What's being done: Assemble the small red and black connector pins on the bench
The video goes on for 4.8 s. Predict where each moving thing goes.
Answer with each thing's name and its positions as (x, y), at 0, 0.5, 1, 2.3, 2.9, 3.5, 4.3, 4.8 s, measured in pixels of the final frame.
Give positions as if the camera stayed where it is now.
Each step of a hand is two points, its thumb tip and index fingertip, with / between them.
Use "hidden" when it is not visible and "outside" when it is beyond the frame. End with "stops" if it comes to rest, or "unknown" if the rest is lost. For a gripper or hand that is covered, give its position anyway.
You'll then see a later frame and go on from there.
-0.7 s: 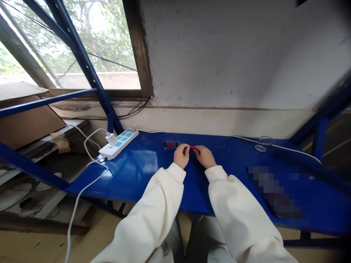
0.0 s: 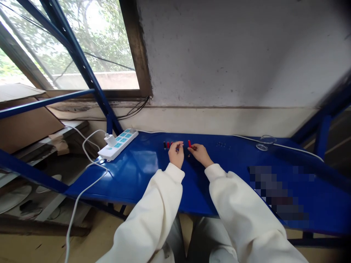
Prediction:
small red connector: (190, 144) (182, 145) (183, 145) (183, 144) (183, 144) (183, 143) (192, 146) (190, 147)
left hand: (181, 145)/(184, 143) (175, 145)/(176, 143) (176, 145)/(177, 144) (189, 150)/(189, 155) (185, 150)/(185, 150) (183, 147)/(184, 142) (190, 146)/(190, 145) (185, 143)/(186, 151)
right hand: (189, 148)/(189, 149) (181, 148)/(181, 148) (182, 149)/(183, 147) (196, 149)/(195, 149) (197, 149)/(195, 149) (196, 149)/(194, 150) (197, 145)/(197, 153) (197, 145)/(198, 154)

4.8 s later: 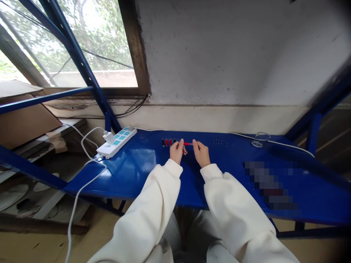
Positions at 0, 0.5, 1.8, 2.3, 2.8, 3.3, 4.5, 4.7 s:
small red connector: (188, 144) (189, 145) (199, 135) stops
clear plastic sleeve: hidden (187, 141) hidden hidden (202, 134) stops
left hand: (183, 140)/(184, 147) (185, 141)/(185, 146) (185, 147)/(188, 147) (186, 147)/(189, 148) (186, 148)/(189, 148) (187, 148)/(189, 149) (178, 145)/(174, 135) (178, 145)/(175, 135)
right hand: (194, 142)/(196, 151) (193, 141)/(191, 143) (197, 138)/(198, 138) (198, 139)/(199, 138) (198, 138)/(200, 138) (201, 140)/(201, 139) (198, 140)/(198, 140) (194, 144)/(192, 144)

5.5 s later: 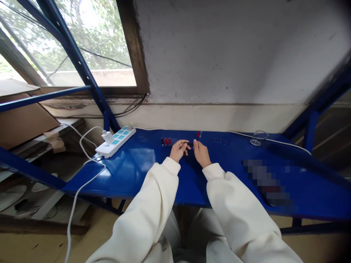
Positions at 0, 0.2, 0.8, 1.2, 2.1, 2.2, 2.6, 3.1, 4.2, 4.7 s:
small black connector: (189, 144) (189, 144) (188, 144) (186, 145) (189, 143) (188, 144) (186, 148) (194, 144) (197, 137) (197, 137)
clear plastic sleeve: hidden hidden hidden hidden (190, 138) (185, 141) (187, 143) hidden hidden (201, 136)
left hand: (188, 143)/(188, 142) (188, 143)/(189, 142) (185, 141)/(186, 148) (183, 139)/(184, 149) (186, 141)/(185, 145) (187, 141)/(186, 144) (187, 141)/(186, 144) (186, 144)/(186, 145) (188, 148)/(190, 149) (188, 149)/(190, 149)
right hand: (195, 141)/(193, 149) (195, 141)/(194, 149) (193, 142)/(194, 150) (192, 143)/(193, 151) (196, 139)/(194, 142) (191, 142)/(191, 143) (185, 149)/(186, 150) (192, 146)/(195, 148) (197, 139)/(199, 140) (200, 140)/(201, 141)

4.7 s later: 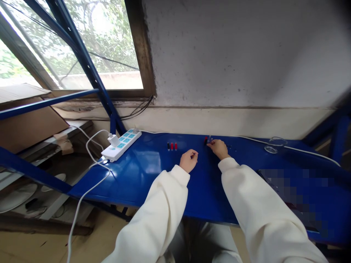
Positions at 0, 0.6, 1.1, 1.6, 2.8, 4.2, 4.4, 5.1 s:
small red connector: (176, 147) (176, 147) (176, 147) (177, 145) (189, 149) (192, 152) (193, 153) (206, 147)
left hand: (196, 154)/(198, 155) (196, 155)/(199, 155) (184, 150)/(179, 139) (180, 148)/(181, 145) (186, 143)/(186, 150) (191, 145)/(191, 150) (192, 146)/(192, 149) (190, 149)/(192, 150)
right hand: (208, 144)/(210, 145) (207, 145)/(210, 145) (206, 146)/(209, 148) (194, 154)/(194, 159) (195, 151)/(196, 152) (192, 156)/(191, 156) (191, 157)/(192, 158) (205, 149)/(206, 150)

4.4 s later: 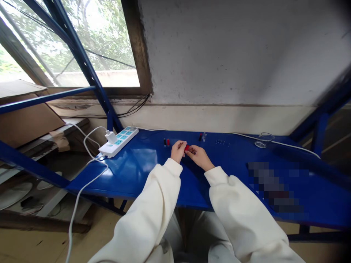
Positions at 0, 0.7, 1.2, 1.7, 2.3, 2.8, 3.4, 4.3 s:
small red connector: (188, 148) (201, 142) stops
small red connector: (168, 142) (168, 142) (168, 142) (168, 142) (168, 142) (171, 145) (175, 147) (188, 145)
clear plastic sleeve: (186, 144) hidden hidden (205, 143) stops
left hand: (187, 141)/(187, 145) (186, 145)/(187, 146) (188, 145)/(189, 147) (189, 147)/(190, 148) (187, 148)/(187, 147) (174, 146)/(166, 136) (174, 149)/(176, 146) (187, 142)/(186, 144)
right hand: (186, 152)/(187, 153) (200, 145)/(201, 146) (200, 144)/(201, 144) (205, 145)/(204, 144) (203, 145)/(204, 146) (204, 147)/(207, 149) (195, 149)/(196, 154) (193, 145)/(193, 150)

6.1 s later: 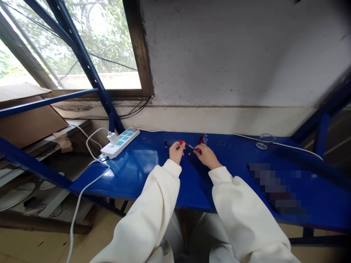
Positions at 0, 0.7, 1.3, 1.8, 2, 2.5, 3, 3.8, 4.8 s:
small red connector: (182, 142) (188, 146) (188, 147) (200, 151) (201, 145) stops
small black connector: (166, 143) (166, 143) (166, 143) (166, 143) (166, 143) (166, 143) (166, 143) (166, 143) (187, 142)
clear plastic sleeve: (191, 147) (205, 146) stops
left hand: (185, 143)/(184, 144) (192, 147)/(190, 148) (192, 147)/(191, 148) (201, 153)/(200, 152) (203, 149)/(201, 148) stops
right hand: (195, 151)/(194, 150) (204, 150)/(206, 150) (206, 149)/(207, 149) (206, 148)/(207, 149) (206, 148)/(207, 148) (206, 148)/(207, 149) (206, 148)/(207, 148) (201, 151)/(205, 155) (194, 147)/(192, 152)

